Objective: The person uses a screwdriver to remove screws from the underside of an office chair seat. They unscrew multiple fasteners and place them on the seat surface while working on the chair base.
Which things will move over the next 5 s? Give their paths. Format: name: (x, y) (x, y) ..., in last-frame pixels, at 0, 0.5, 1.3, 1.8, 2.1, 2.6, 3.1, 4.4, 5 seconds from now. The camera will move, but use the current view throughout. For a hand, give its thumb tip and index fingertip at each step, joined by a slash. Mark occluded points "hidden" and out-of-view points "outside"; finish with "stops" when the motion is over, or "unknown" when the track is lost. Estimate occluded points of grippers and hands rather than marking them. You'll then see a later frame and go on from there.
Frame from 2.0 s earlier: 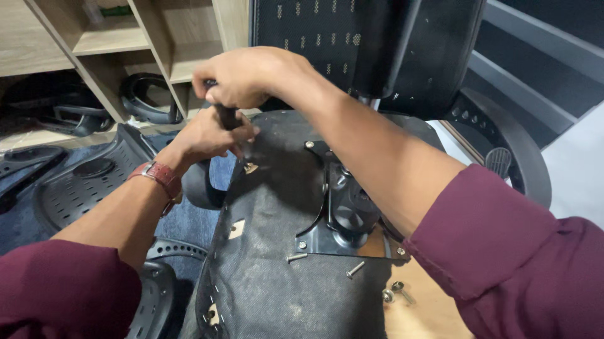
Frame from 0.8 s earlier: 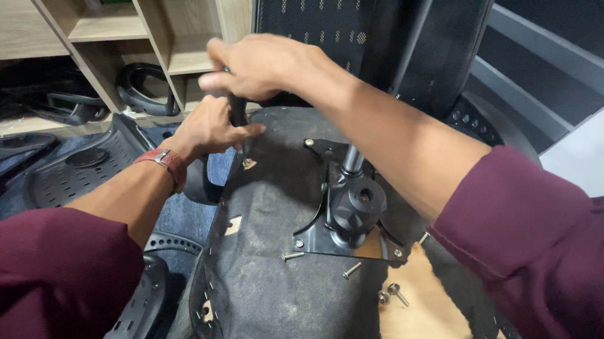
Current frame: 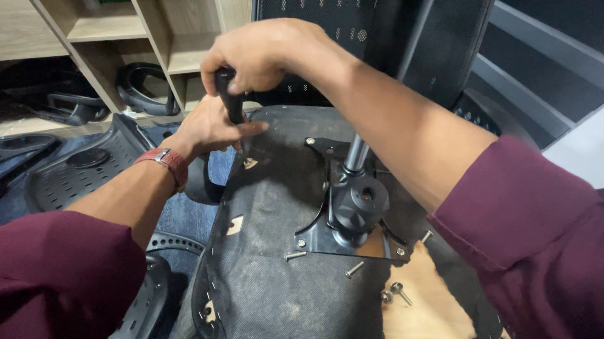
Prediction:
left hand: (263, 129)/(242, 128) (262, 125)/(241, 126) (264, 124)/(243, 129) (265, 123)/(244, 115) (267, 126)/(243, 126) (265, 127)/(243, 133) (267, 125)/(243, 128) (264, 125)/(245, 132) (264, 127)/(247, 127)
right hand: (232, 100)/(217, 92) (224, 93)/(206, 86) (217, 101)/(199, 79) (211, 97)/(210, 60) (231, 96)/(206, 76) (213, 98)/(199, 61) (213, 83)/(228, 53) (208, 88)/(218, 70) (211, 88)/(218, 59)

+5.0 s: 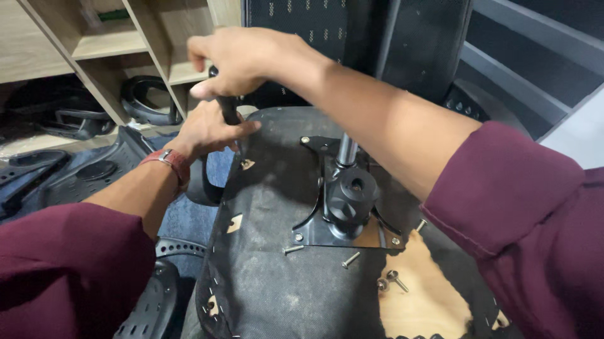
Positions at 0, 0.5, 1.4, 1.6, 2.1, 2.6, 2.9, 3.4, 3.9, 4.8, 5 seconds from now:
right hand: (202, 92)/(208, 64) (198, 79)/(228, 67) (213, 80)/(207, 71) (199, 65)/(226, 57) (202, 72)/(219, 67) (208, 94)/(202, 87) (193, 75)/(214, 69) (209, 81)/(236, 74) (201, 74)/(215, 71) (196, 74)/(224, 59) (221, 83)/(200, 69)

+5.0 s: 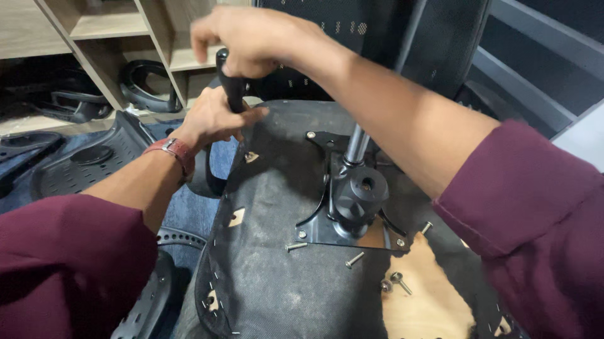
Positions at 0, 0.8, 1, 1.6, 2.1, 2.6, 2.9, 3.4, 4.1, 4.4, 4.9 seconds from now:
right hand: (231, 73)/(210, 57) (223, 82)/(205, 53) (217, 69)/(242, 54) (226, 84)/(210, 63) (223, 68)/(213, 46) (214, 68)/(244, 53) (208, 65)/(245, 48) (231, 75)/(221, 55) (213, 65)/(243, 51) (220, 82)/(204, 54) (213, 79)/(216, 45)

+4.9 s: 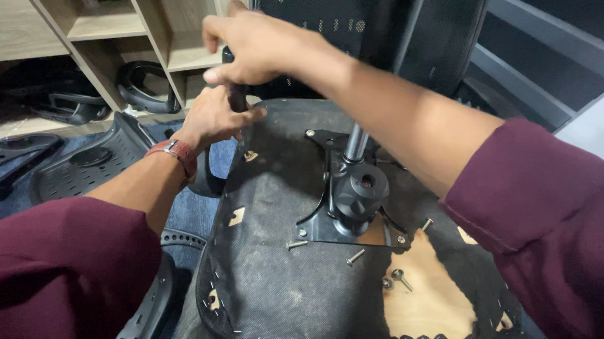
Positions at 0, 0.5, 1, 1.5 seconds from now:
right hand: (212, 78)/(214, 43) (208, 62)/(229, 44) (211, 75)/(216, 45) (239, 77)/(214, 52)

